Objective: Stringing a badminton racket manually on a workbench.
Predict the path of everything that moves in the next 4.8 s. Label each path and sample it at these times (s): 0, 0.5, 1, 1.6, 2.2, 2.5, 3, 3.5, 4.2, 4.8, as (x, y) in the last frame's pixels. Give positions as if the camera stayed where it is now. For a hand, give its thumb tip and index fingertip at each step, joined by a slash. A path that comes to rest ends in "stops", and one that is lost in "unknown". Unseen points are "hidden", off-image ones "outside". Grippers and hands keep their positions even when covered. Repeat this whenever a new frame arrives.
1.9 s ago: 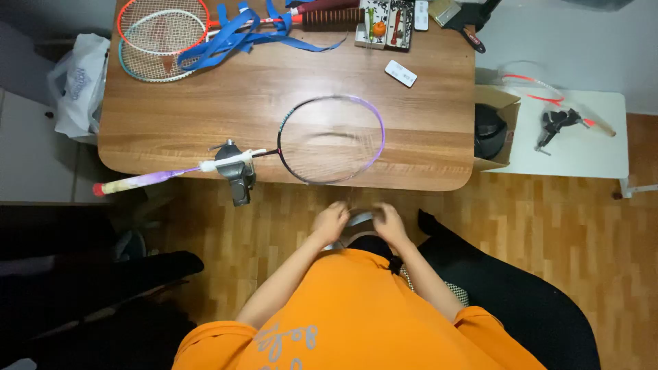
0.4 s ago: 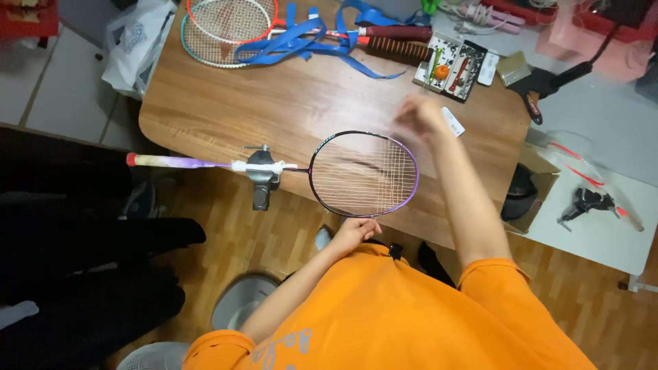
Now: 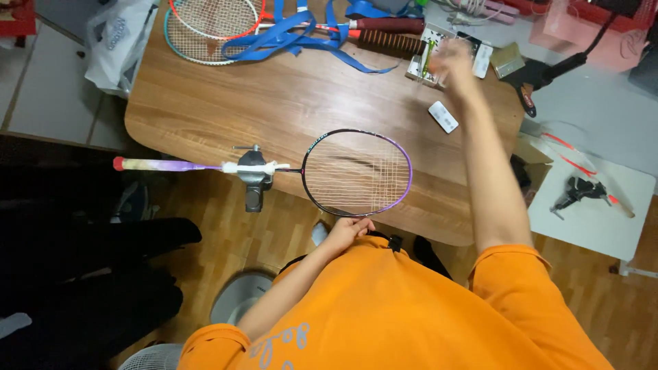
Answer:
thin white racket string: (416, 101) (383, 127) (391, 123) (392, 124) (394, 113) (410, 103) (448, 146) (461, 176) (405, 137) (378, 112)
left hand: (368, 221)/(372, 230) (369, 219)/(372, 229) (370, 217)/(373, 226) (370, 218)/(372, 227) (370, 217)/(372, 226) (372, 218)/(375, 226) (403, 147)/(408, 131) (385, 136)/(390, 136) (370, 111)/(370, 116) (370, 117)/(368, 123)
right hand: (437, 58)/(444, 43) (382, 117)/(379, 120) (397, 108)/(394, 113) (397, 110)/(394, 112) (398, 104)/(399, 105) (410, 99)/(407, 102) (488, 144)/(480, 147) (579, 206)/(559, 213) (469, 149)/(473, 145) (389, 126)/(389, 125)

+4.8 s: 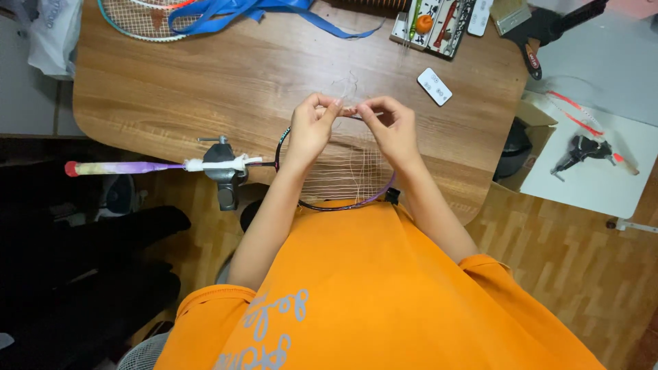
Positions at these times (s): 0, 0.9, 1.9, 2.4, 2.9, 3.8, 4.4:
thin white racket string: (347, 95) (339, 103) (337, 89) (348, 84) (334, 192) (332, 194) (365, 218)
left hand: (339, 101)/(338, 107) (327, 99)/(329, 104) (291, 67)/(289, 65) (321, 194)/(324, 206) (334, 216)/(324, 221) (266, 240)/(256, 236) (360, 203)/(372, 198)
right hand: (360, 109)/(361, 108) (363, 109)/(361, 109) (370, 102)/(382, 81) (372, 190)/(364, 196) (345, 193)/(334, 197) (349, 196)/(337, 189) (396, 280)/(404, 277)

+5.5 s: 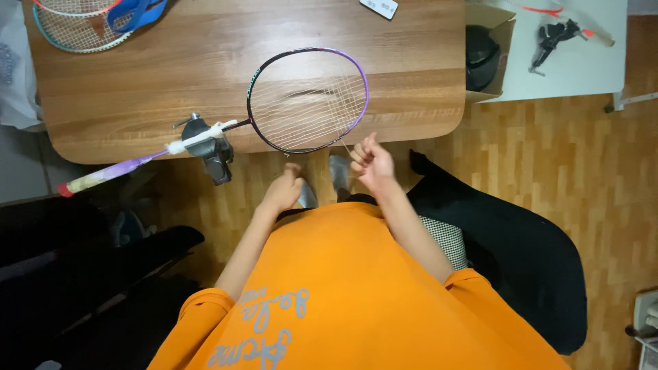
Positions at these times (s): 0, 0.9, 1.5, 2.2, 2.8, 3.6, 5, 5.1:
thin white racket string: (347, 152) (343, 151) (349, 153) (349, 144) (347, 146) (336, 144) (280, 120) (278, 116)
left hand: (296, 178)/(297, 168) (342, 157)/(337, 147) (340, 147)/(350, 153) (343, 147)/(353, 148) (340, 143)/(354, 149) (333, 148)/(344, 148) (304, 43)/(304, 36) (305, 45)/(305, 36)
right hand: (377, 132)/(373, 151) (370, 140)/(367, 155) (329, 47)/(326, 36) (338, 55)/(339, 49) (342, 37)/(342, 37) (347, 124)/(350, 129) (332, 98)/(336, 101) (332, 96)/(336, 99)

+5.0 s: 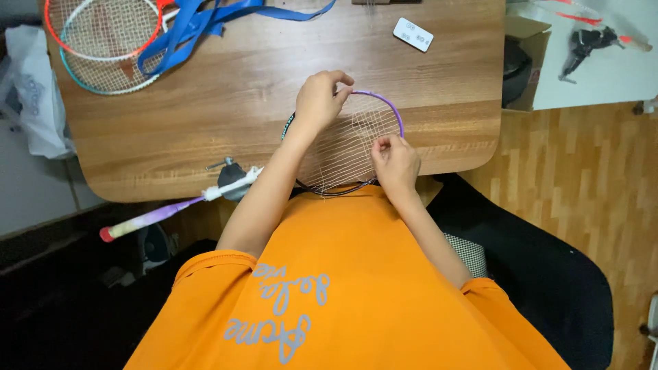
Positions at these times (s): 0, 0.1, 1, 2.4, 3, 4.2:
thin white racket string: (323, 164) (321, 161) (321, 159) (314, 155) stops
left hand: (350, 89)/(349, 81) (350, 90)/(350, 81) (362, 98)/(361, 96) (358, 92)/(349, 94) (355, 98)/(353, 92) (347, 89)/(344, 90)

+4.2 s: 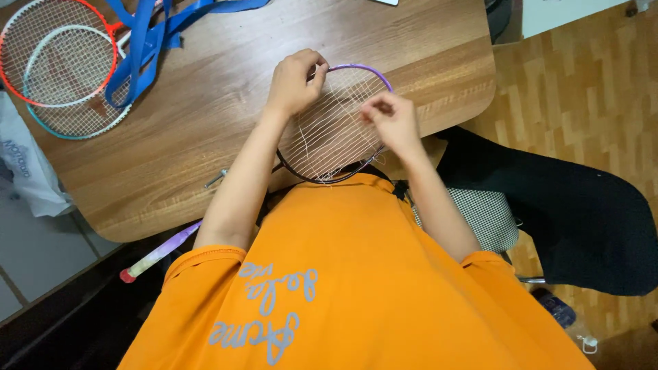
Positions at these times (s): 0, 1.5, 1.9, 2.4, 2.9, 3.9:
thin white racket string: (305, 144) (372, 157) (383, 164) (388, 161) (361, 172) (362, 151)
left hand: (324, 67)/(322, 69) (315, 74)/(322, 70) (322, 75)/(324, 68) (301, 63)/(309, 49) (363, 179)/(352, 167) (358, 156)/(357, 153)
right hand: (366, 105)/(366, 105) (406, 152)/(395, 167) (404, 154)/(405, 168) (414, 143)/(405, 155) (370, 171)/(363, 165) (363, 161)/(360, 154)

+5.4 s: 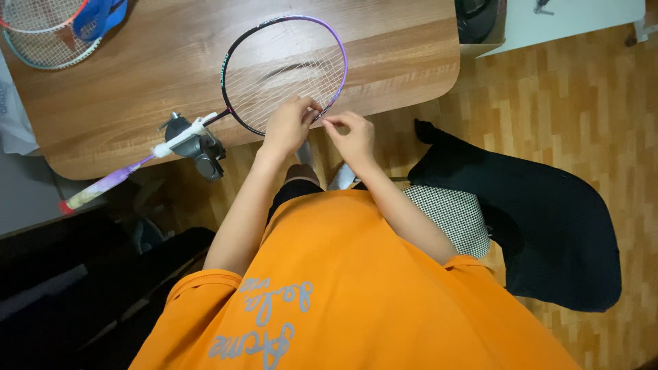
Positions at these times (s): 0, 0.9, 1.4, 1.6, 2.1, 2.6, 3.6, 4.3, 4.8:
thin white racket string: (320, 119) (324, 114) (308, 94) (295, 77) (281, 47) (290, 44) (256, 43) (231, 107) (188, 101)
left hand: (315, 113)/(317, 109) (321, 112)/(322, 106) (301, 93)/(300, 88) (292, 81)/(289, 75) (267, 41)/(267, 24) (279, 36)/(293, 30) (205, 6)/outside (200, 110)/(214, 110) (138, 74)/(155, 94)
right hand: (326, 123)/(328, 118) (326, 117)/(330, 113) (313, 105)/(316, 94) (298, 82)/(302, 78) (285, 42)/(288, 40) (289, 42)/(293, 42) (264, 51)/(267, 55) (182, 168)/(170, 164) (219, 119)/(204, 121)

